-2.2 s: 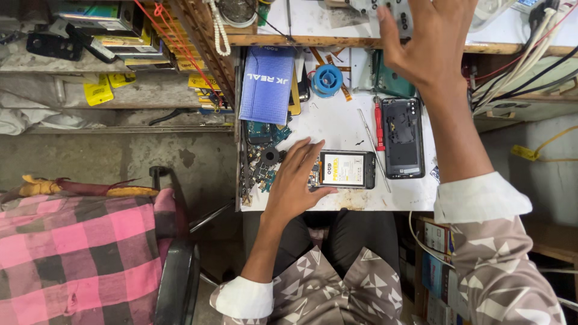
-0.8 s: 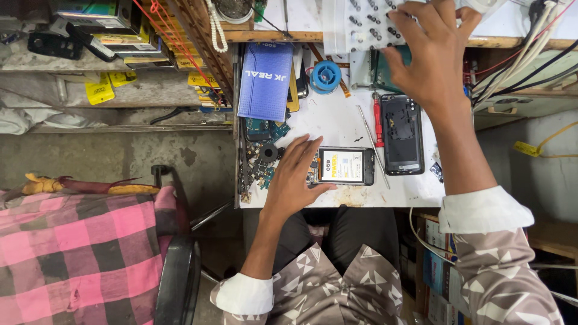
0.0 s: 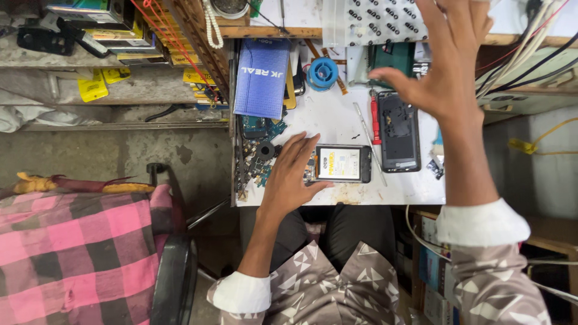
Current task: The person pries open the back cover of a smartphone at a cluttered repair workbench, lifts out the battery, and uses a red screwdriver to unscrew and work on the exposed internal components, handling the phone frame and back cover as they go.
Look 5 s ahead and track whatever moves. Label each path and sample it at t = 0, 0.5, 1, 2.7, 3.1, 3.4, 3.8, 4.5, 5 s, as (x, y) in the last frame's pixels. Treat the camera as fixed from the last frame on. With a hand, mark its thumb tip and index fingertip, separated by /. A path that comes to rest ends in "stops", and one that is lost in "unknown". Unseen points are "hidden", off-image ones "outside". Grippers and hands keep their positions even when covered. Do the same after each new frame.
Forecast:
black phone back cover: (398, 133) (398, 133) (398, 133) (398, 133) (402, 131) (403, 130) (405, 130) (409, 128) (415, 127)
left hand: (333, 188)/(317, 136) (332, 188)/(317, 138) (330, 188)/(316, 138) outside/(389, 320) (328, 183)/(316, 143) (330, 189)/(317, 141) (332, 185)/(321, 139) stops
right hand: (377, 73)/(420, 9) (380, 158)/(388, 148) (382, 176)/(391, 174) (509, 302)/(503, 319) (408, 177)/(416, 172) (406, 174)/(424, 158) (391, 177)/(425, 149) (395, 175)/(433, 152) (395, 175)/(434, 152)

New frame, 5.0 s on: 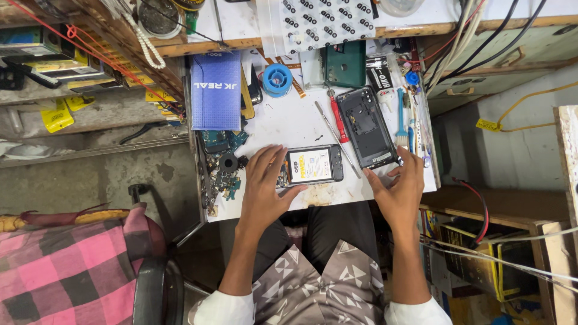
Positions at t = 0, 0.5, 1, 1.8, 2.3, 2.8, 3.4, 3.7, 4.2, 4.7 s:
small black motherboard cover plate: (364, 119) (364, 119) (364, 119) (368, 116) (375, 117) (384, 114) (344, 141) (337, 147) (333, 146) (329, 148)
left hand: (305, 188)/(285, 149) (305, 188)/(284, 148) (305, 188)/(283, 147) (304, 188)/(283, 146) (305, 189)/(285, 146) (307, 187)/(286, 146) (281, 181)/(269, 154) (265, 190)/(259, 155) (292, 182)/(284, 159) (295, 185)/(283, 158)
right hand: (366, 173)/(398, 147) (374, 144)/(378, 122) (374, 132)/(372, 125) (373, 131)/(366, 101) (380, 123)/(382, 110) (385, 118)/(390, 106) (347, 142)/(345, 131) (338, 151)/(340, 133) (340, 150)/(342, 133) (337, 152)/(336, 131)

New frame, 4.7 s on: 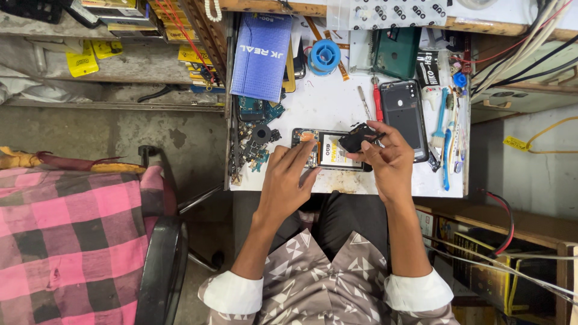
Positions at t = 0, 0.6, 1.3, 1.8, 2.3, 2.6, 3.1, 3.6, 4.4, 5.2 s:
small black motherboard cover plate: (358, 138) (358, 138) (332, 138) (330, 142) (329, 142) (324, 147) (318, 146) (310, 149) (308, 145) (306, 144)
left hand: (317, 170)/(312, 141) (318, 170)/(313, 140) (315, 172)/(315, 148) (314, 167)/(315, 147) (311, 161)/(313, 144) (310, 164)/(310, 141) (311, 166)/(301, 137) (297, 169)/(290, 133) (302, 159)/(302, 143) (304, 165)/(305, 149)
right hand: (364, 144)/(367, 123) (362, 144)/(366, 123) (338, 144)/(337, 135) (338, 143)/(340, 134) (340, 148)/(342, 139) (339, 153)/(336, 152) (336, 153)/(329, 149) (323, 168)/(317, 151) (319, 163)/(318, 152) (323, 153)/(318, 145)

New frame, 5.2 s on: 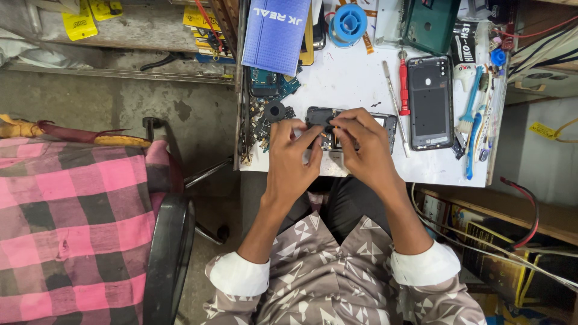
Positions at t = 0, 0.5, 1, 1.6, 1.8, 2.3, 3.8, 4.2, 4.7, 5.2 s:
left hand: (317, 143)/(320, 126) (321, 145)/(320, 117) (316, 144)/(321, 111) (305, 148)/(313, 114) (308, 147)/(313, 116) (309, 146)/(314, 118) (321, 137)/(315, 117) stops
right hand: (338, 132)/(334, 123) (332, 154)/(337, 119) (328, 159)/(332, 106) (327, 160)/(332, 113) (327, 160)/(331, 113) (324, 161)/(331, 111) (330, 152)/(333, 110) (331, 155)/(334, 125) (332, 155)/(336, 119) (333, 154)/(332, 133)

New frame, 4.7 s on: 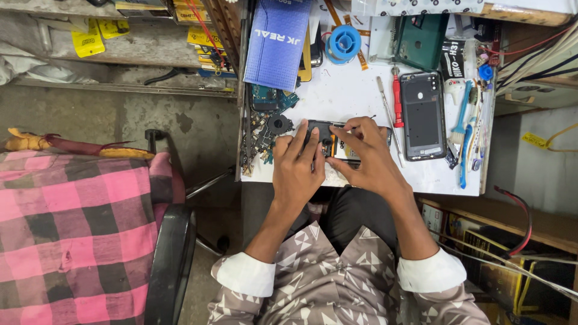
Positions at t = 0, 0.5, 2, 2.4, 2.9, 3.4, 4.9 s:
left hand: (319, 148)/(315, 131) (319, 147)/(315, 131) (318, 146)/(314, 132) (310, 151)/(312, 131) (297, 159)/(304, 145) (310, 157)/(311, 134) (317, 152)/(316, 134)
right hand: (330, 165)/(334, 131) (332, 164)/(331, 144) (332, 171)/(340, 121) (335, 171)/(337, 122) (335, 173)/(336, 121) (330, 172)/(325, 143) (331, 172)/(331, 159)

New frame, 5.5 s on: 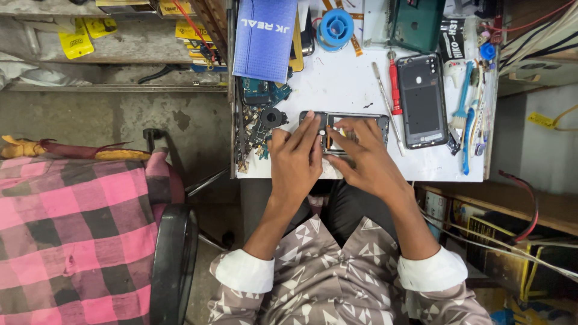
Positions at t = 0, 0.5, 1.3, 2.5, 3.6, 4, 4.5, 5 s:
red screwdriver: (395, 85) (395, 85) (395, 76) (396, 84) (416, 97) (420, 101) (501, 96) (474, 90)
right hand: (333, 159)/(332, 132) (411, 110)/(414, 102) (393, 101)/(409, 104) (394, 111)/(412, 116) (415, 93)/(432, 68) (405, 101)/(449, 82) (467, 104)/(544, 96) (442, 94)/(510, 82)

